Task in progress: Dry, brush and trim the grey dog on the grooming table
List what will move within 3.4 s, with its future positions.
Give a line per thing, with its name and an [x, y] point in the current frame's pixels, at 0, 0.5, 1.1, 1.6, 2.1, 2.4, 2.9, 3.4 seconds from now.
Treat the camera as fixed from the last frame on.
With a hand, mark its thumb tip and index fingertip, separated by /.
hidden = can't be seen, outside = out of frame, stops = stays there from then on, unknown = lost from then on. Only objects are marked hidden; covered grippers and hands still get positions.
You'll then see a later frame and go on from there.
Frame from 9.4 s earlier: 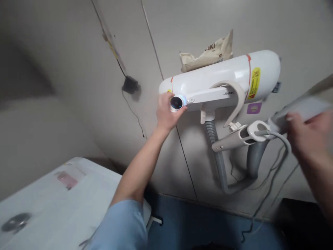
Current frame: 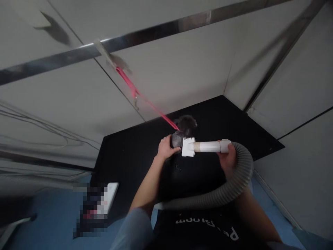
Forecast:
grey dryer hose with white brush nozzle: [225, 147] [221, 150] [216, 156] [178, 143] [161, 207] [188, 193] [212, 171] [226, 156]
small grey dog: [181, 135] [185, 142] [177, 152] [173, 163] [184, 152] [186, 148] [178, 147] [170, 138]
left hand: [180, 147]/[173, 136] [184, 139]/[177, 142] [173, 142]/[178, 148] [166, 157]/[169, 155] [163, 156]/[169, 156] [171, 157]/[171, 153] [188, 155]/[188, 154] [183, 135]/[187, 140]

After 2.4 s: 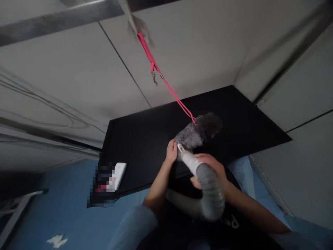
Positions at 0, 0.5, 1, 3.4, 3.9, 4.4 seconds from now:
grey dryer hose with white brush nozzle: [202, 171] [222, 154] [236, 143] [197, 104] [189, 104] [196, 121]
small grey dog: [194, 135] [185, 134] [178, 124] hidden [162, 146] [164, 139]
left hand: [178, 143]/[178, 140] [195, 142]/[195, 141] [191, 123]/[194, 128] unknown

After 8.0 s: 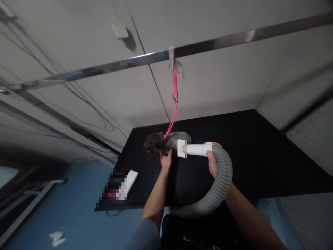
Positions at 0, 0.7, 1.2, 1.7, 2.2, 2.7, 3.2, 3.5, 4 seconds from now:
grey dryer hose with white brush nozzle: [208, 149] [230, 153] [245, 155] [247, 173] [216, 201] [225, 194] [242, 185] [245, 182] [240, 179]
small grey dog: hidden [168, 143] [178, 144] [181, 145] [182, 142] [182, 146] [180, 145] stops

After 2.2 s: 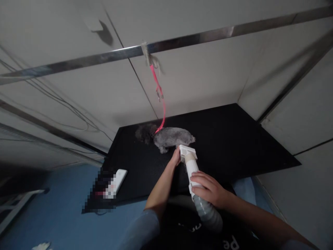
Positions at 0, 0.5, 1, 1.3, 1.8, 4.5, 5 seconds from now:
grey dryer hose with white brush nozzle: [196, 185] [203, 177] [220, 170] [224, 167] [220, 165] [221, 152] [202, 156]
left hand: [180, 143]/[185, 149] [181, 147]/[185, 152] [181, 147]/[184, 149] [179, 147]/[183, 149] [177, 147]/[183, 150] [178, 152]/[189, 158] [175, 147]/[182, 147]
right hand: [196, 195]/[191, 192] [198, 186]/[205, 170] [220, 172]/[224, 166] [226, 167]/[228, 163] [221, 165]/[223, 160] [222, 151]/[223, 150] [198, 162]/[203, 151]

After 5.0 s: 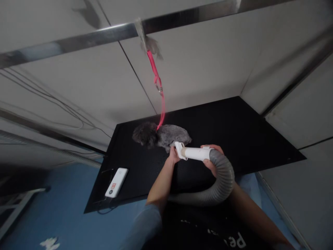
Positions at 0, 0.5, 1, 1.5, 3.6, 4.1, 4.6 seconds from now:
grey dryer hose with white brush nozzle: [207, 154] [180, 173] [185, 174] hidden [217, 156] [242, 177] [258, 198]
small grey dog: [165, 136] [167, 138] [165, 138] [165, 138] hidden [183, 150] [188, 142]
right hand: [203, 161]/[208, 149] [177, 179]/[170, 174] [183, 182]/[177, 176] unknown

